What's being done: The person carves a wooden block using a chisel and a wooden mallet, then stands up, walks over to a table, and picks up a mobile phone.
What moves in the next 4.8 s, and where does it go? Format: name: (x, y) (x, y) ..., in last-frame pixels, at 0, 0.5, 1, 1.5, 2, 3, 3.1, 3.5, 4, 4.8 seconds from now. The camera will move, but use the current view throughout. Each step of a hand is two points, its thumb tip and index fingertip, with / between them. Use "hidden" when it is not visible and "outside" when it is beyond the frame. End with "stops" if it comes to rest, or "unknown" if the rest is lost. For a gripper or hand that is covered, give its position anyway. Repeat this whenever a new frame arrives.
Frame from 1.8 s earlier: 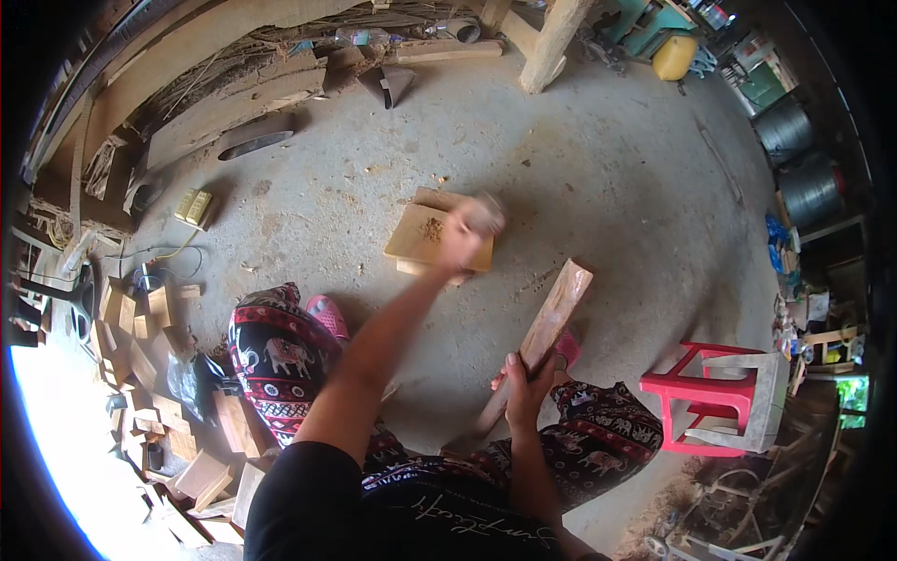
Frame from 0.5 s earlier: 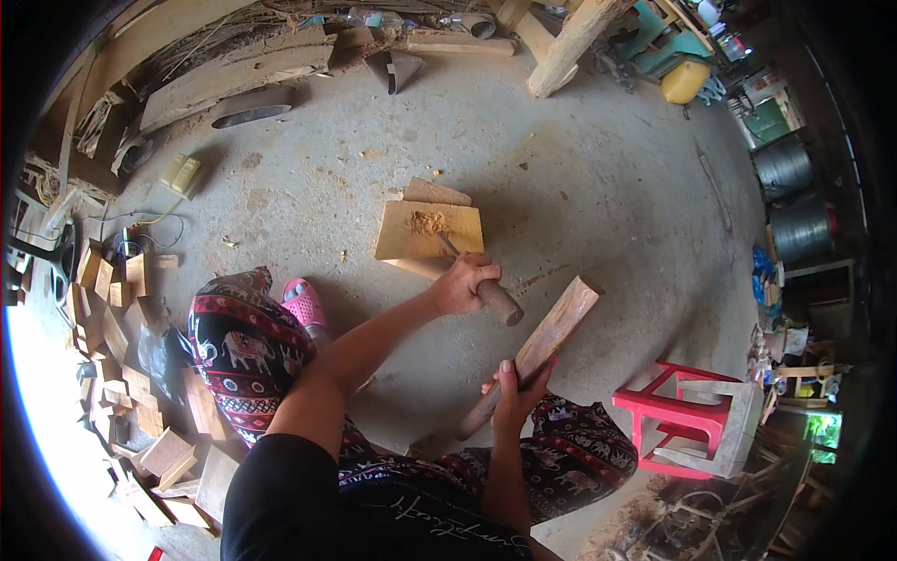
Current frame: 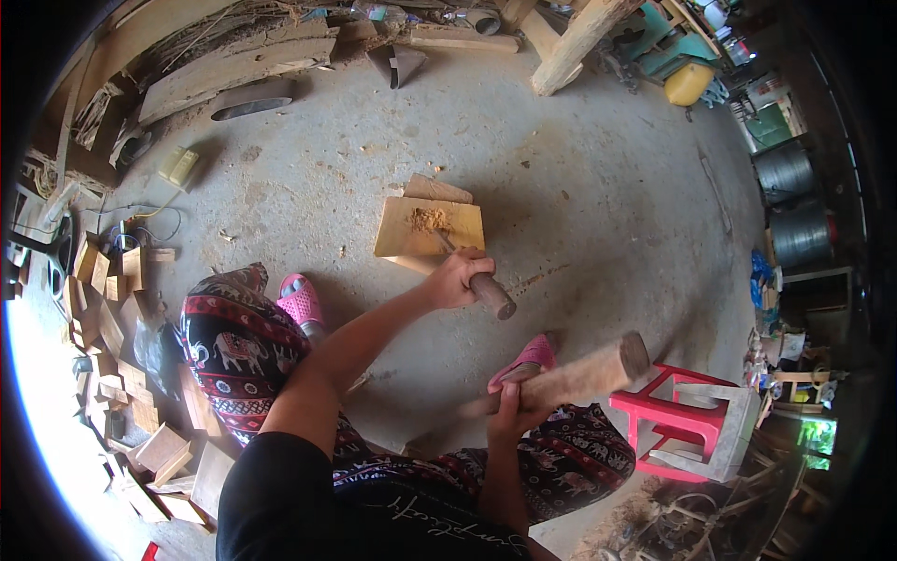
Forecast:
wooden-handled chisel: (475, 275) (472, 264) (467, 277) (457, 273) (473, 257) (423, 191) (427, 189) (497, 228) (490, 230) (502, 241)
long wooden mallet: (549, 388) (497, 351) (545, 396) (481, 353) (515, 360) (505, 356) (508, 356) (601, 314) (574, 300) (626, 332)
left hand: (480, 289)/(485, 276) (486, 277)/(483, 263) (488, 296)/(476, 281) (480, 294)/(471, 277) (489, 274)/(490, 257) (447, 170)/(439, 184) (457, 177)/(446, 189) (510, 229)/(503, 217) (501, 230)/(498, 220) (504, 242)/(507, 230)
right hand: (508, 376)/(548, 362) (483, 368)/(504, 364) (487, 373)/(510, 366) (459, 367)/(487, 359) (488, 358)/(518, 352) (483, 356)/(500, 355) (486, 354)/(505, 354) (565, 320)/(601, 303) (559, 312)/(582, 302) (576, 318)/(597, 308)

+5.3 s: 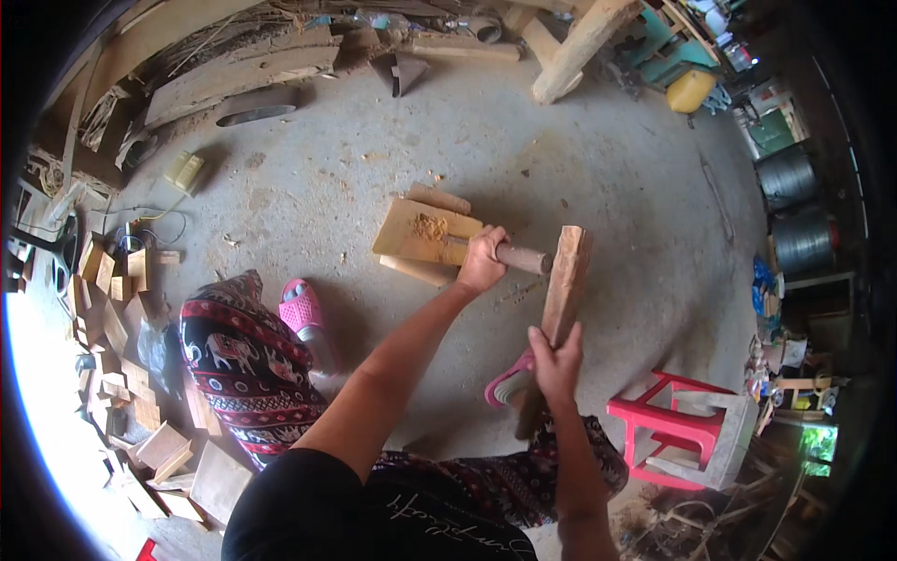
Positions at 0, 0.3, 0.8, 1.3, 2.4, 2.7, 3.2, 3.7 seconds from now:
wooden-handled chisel: (499, 251) (496, 251) (498, 250) (491, 259) (412, 195) (462, 220) (504, 244) (498, 236)
long wooden mallet: (554, 327) (541, 325) (587, 322) (543, 330) (571, 324) (574, 327) (605, 327) (591, 320)
yellowish wooden block with carved recess: (426, 233) (426, 233) (426, 233) (426, 233) (446, 234) (437, 228) stops
left hand: (502, 253)/(506, 242) (501, 252)/(504, 241) (503, 254)/(505, 245) (497, 262)/(502, 257) (435, 179)/(427, 185) (489, 213)/(474, 210) (511, 253)/(511, 232) (514, 230)/(502, 226)
right hand: (546, 330)/(575, 316) (539, 332)/(586, 312) (550, 333)/(568, 328) (532, 332)/(559, 330) (551, 330)/(567, 327) (551, 332)/(574, 324) (581, 333)/(600, 325) (564, 333)/(594, 313)

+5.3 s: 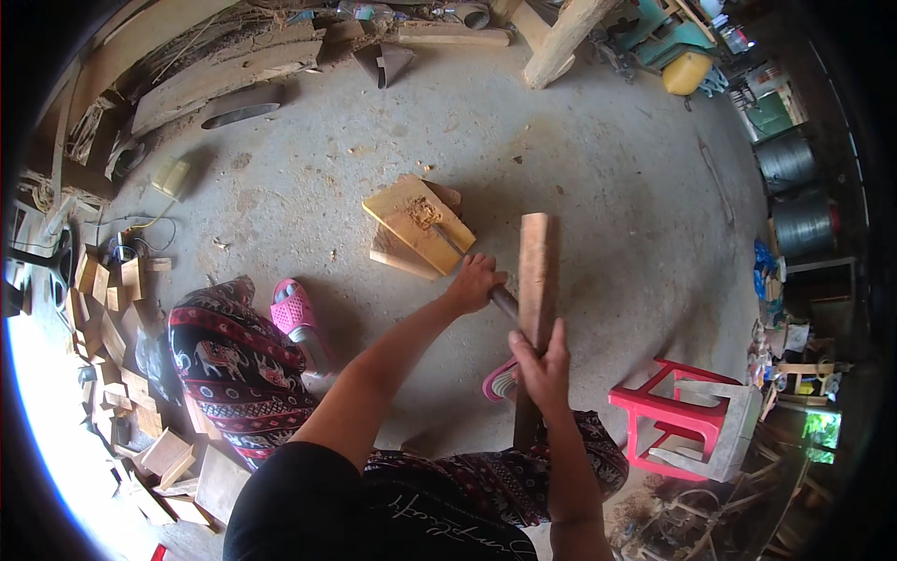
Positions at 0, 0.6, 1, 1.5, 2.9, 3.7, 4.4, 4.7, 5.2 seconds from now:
wooden-handled chisel: (481, 276) (484, 274) (485, 263) (479, 266) (447, 282) (413, 241) (365, 197) (364, 249) (376, 218)
long wooden mallet: (534, 327) (563, 334) (565, 334) (566, 331) (479, 378) (529, 356) (540, 367) (526, 354) (521, 357)
yellowish wooden block with carved recess: (419, 223) (419, 223) (419, 223) (419, 223) (419, 223) (411, 205) (422, 213) (431, 207) (435, 215)
left hand: (492, 288)/(503, 282) (489, 288)/(503, 279) (490, 275)/(497, 260) (487, 274)/(491, 261) (460, 294)/(466, 288) (445, 243)/(440, 225) (388, 204)/(376, 176) (384, 248)/(378, 218) (413, 218)/(414, 185)
right hand: (516, 337)/(534, 330) (545, 343)/(559, 338) (542, 343)/(557, 337) (541, 341)/(559, 333) (465, 372)/(491, 366) (511, 360)/(530, 350) (520, 367)/(541, 356) (505, 357)/(523, 353) (500, 356)/(517, 352)

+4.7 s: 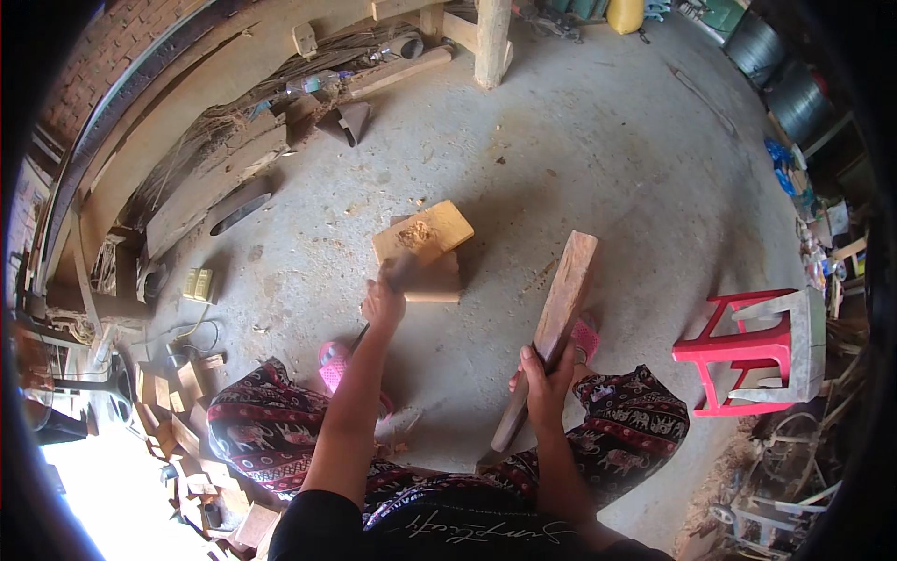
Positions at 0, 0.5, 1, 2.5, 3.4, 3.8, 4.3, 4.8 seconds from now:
wooden-handled chisel: (384, 295) (385, 263) (472, 287) (476, 277) (469, 277) (491, 298) stops
long wooden mallet: (548, 341) (546, 345) (568, 345) (526, 357) (550, 364) (569, 369) (554, 379) (563, 375)
yellowish wooden block with carved recess: (423, 237) (426, 242) (379, 275) stops
left hand: (401, 288)/(387, 263) (418, 252)/(408, 222) (481, 288)/(476, 273) (493, 287)/(492, 276) (489, 280)/(486, 267) (499, 305)/(501, 293) stops
right hand: (526, 350)/(546, 341) (523, 351)/(543, 341) (543, 355)/(575, 330) (508, 363)/(536, 345) (529, 364)/(562, 339) (541, 371)/(576, 345) (524, 391)/(540, 374) (525, 383)/(546, 367)

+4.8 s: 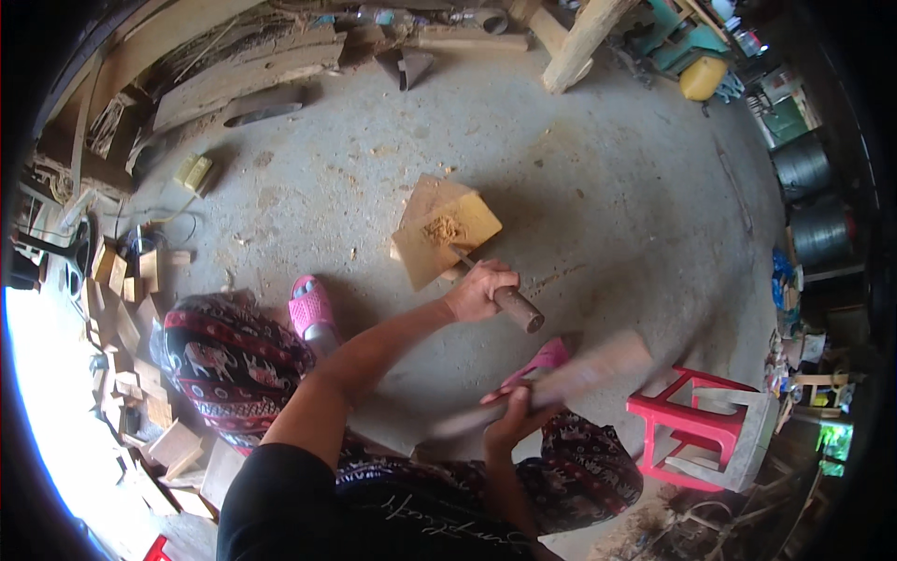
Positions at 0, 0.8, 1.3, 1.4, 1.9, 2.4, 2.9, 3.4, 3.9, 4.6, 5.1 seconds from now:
wooden-handled chisel: (496, 289) (493, 274) (491, 272) (490, 270) (495, 267) (508, 278) (504, 269) (502, 272) (506, 245) (487, 284) (482, 280)
long wooden mallet: (544, 391) (502, 369) (511, 380) (506, 365) (512, 365) (560, 394) (518, 367) (543, 377) (549, 377) (511, 357) (523, 365)
left hand: (503, 299)/(511, 289) (502, 288)/(506, 280) (496, 284)/(503, 276) (498, 280)/(503, 272) (501, 277)/(509, 270) (519, 293)/(522, 282) (515, 283)/(519, 272) (511, 285)/(517, 278) (533, 258)/(526, 245) (490, 294)/(502, 279) (491, 295)/(495, 283)
right hand: (506, 387)/(528, 378) (483, 372)/(506, 367) (486, 373)/(519, 360) (489, 373)/(522, 358) (494, 371)/(521, 362) (515, 374)/(548, 370) (492, 374)/(523, 366) (505, 366)/(535, 364) (524, 364)/(570, 366) (488, 356)/(515, 351) (501, 360)/(537, 353)

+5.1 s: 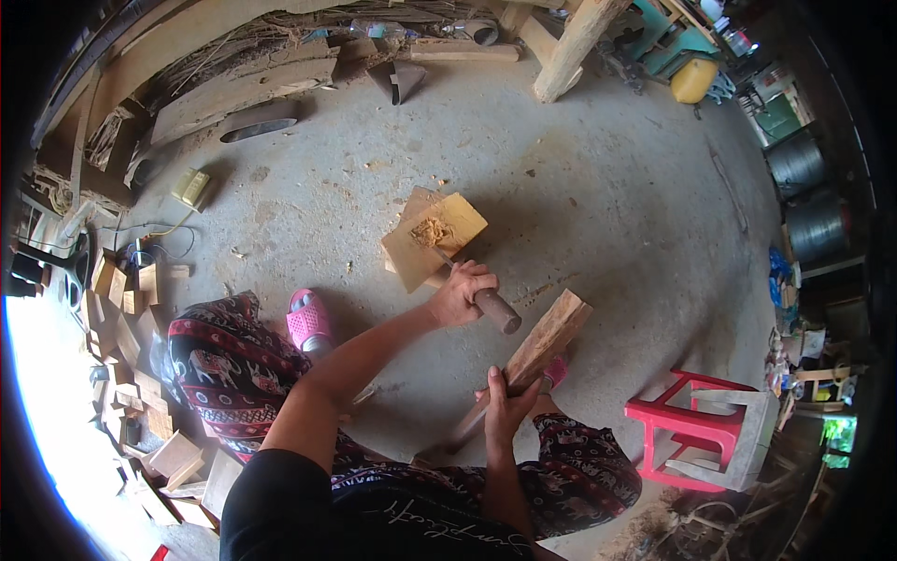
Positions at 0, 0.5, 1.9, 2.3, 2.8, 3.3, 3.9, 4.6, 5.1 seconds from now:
wooden-handled chisel: (475, 290) (474, 286) (497, 274) (500, 270) (500, 268) (494, 272) (489, 279) (442, 176) (394, 190)
long wooden mallet: (517, 373) (523, 385) (533, 382) (571, 412) (580, 418) (511, 370) (506, 375) stops
yellowish wooden block with carved recess: (433, 240) (433, 240) (433, 240) (433, 240) (433, 240) (433, 240) (433, 240) (436, 214) (437, 232)
left hand: (484, 305)/(488, 294) (481, 302)/(487, 289) (511, 285)/(511, 275) (511, 282)/(513, 270) (508, 282)/(511, 270) (505, 282)/(506, 272) (492, 291)/(499, 283) (475, 172)/(460, 173) (407, 165)/(398, 174)
right hand: (495, 369)/(531, 361) (485, 387)/(519, 377) (514, 380)/(552, 373) (538, 404)/(581, 385) (550, 409)/(587, 386) (489, 382)/(509, 372) (487, 383)/(514, 372) (492, 370)/(509, 367) (487, 371)/(507, 367)

